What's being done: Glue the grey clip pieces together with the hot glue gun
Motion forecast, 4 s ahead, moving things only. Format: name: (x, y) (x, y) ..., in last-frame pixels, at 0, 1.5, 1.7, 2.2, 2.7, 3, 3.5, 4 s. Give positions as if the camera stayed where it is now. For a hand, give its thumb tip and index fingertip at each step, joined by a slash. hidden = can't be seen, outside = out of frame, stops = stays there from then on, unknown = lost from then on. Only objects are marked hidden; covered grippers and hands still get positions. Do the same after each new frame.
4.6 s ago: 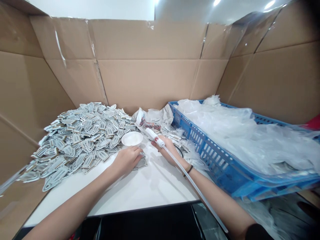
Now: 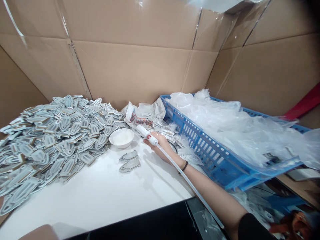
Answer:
white hot glue gun: (146, 135) (147, 134) (147, 134) (147, 134) (149, 134) (149, 135) (149, 141) (146, 145)
grey clip piece: (129, 156) (129, 156) (133, 157) (124, 152) (126, 151) (121, 150) (109, 151) (103, 151)
right hand: (144, 141)/(150, 143) (145, 140)/(150, 144) (145, 140)/(150, 144) (145, 140)/(149, 143) (144, 140)/(148, 144) (144, 139)/(147, 142) (140, 148)/(142, 151) (138, 152)/(140, 156)

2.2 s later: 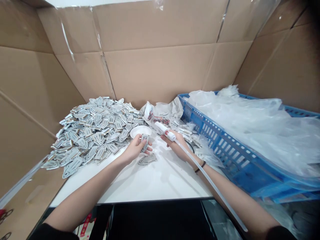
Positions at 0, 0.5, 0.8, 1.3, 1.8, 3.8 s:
white hot glue gun: (165, 131) (166, 131) (166, 131) (166, 137) (163, 140) (169, 128)
grey clip piece: (145, 143) (147, 142) (143, 141) (134, 139) (131, 138) (140, 138)
left hand: (147, 139)/(147, 140) (147, 139)/(149, 137) (146, 138)/(145, 138) (144, 134)/(142, 136) (143, 133)/(140, 137) (148, 140)/(144, 142)
right hand: (162, 136)/(166, 139) (161, 136)/(164, 139) (161, 135)/(164, 138) (157, 142)/(159, 146) (155, 145)/(157, 150) (163, 132)/(162, 136)

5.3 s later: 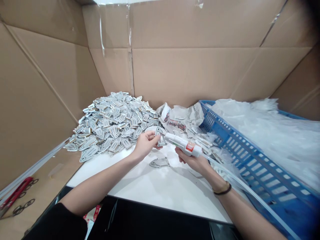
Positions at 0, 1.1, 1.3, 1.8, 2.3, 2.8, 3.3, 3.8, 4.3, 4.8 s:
white hot glue gun: (184, 145) (188, 143) (188, 144) (189, 141) (187, 140) (189, 138) (189, 136) (190, 137) (186, 141) (180, 145)
grey clip piece: (161, 137) (161, 138) (159, 137) (130, 128) hidden hidden hidden hidden hidden hidden
grey clip piece: (159, 163) (159, 163) (159, 163) (159, 163) (159, 163) (159, 163) (162, 159) (157, 142) (155, 139) (157, 141)
left hand: (164, 136)/(162, 138) (164, 135)/(161, 139) (163, 136)/(161, 138) (133, 127)/(130, 130) (123, 119)/(124, 120) (158, 141)/(155, 143) (165, 166)/(162, 159) (163, 139)/(159, 138) (158, 134)/(158, 136) (160, 138)/(159, 140)
right hand: (175, 149)/(179, 154) (176, 146)/(180, 154) (176, 146)/(178, 152) (177, 143)/(181, 150) (177, 144)/(181, 150) (179, 142)/(181, 146) (181, 140)/(182, 144) (180, 140)/(182, 146) (176, 144)/(180, 149) (174, 149)/(177, 153)

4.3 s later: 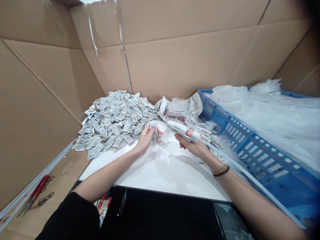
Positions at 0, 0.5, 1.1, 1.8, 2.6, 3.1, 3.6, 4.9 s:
white hot glue gun: (183, 131) (178, 136) (180, 136) (180, 136) (184, 129) (183, 123) (183, 126) (178, 137)
grey clip piece: (154, 133) (156, 134) (158, 134) (157, 133) (138, 118) (149, 116) (156, 126) (157, 130)
left hand: (157, 128)/(157, 129) (159, 131)/(158, 133) (161, 132)/(159, 134) (161, 130)/(161, 131) (142, 118)/(140, 119) (149, 116)/(147, 110) (158, 129)/(154, 125) (162, 133)/(156, 131)
right hand: (175, 135)/(179, 140) (173, 140)/(176, 143) (174, 140)/(179, 145) (174, 139)/(179, 144) (179, 132)/(183, 137) (179, 129)/(183, 133) (178, 131)/(181, 134) (175, 141)/(181, 146)

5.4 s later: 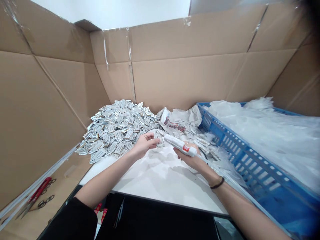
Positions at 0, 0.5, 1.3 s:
white hot glue gun: (181, 145) (184, 145) (183, 139)
grey clip piece: (159, 139) (159, 145) (120, 109)
left hand: (163, 140)/(159, 139) (161, 147)/(162, 144) (121, 111)/(118, 109)
right hand: (174, 148)/(178, 154) (175, 147)/(179, 153) (178, 142)/(183, 151)

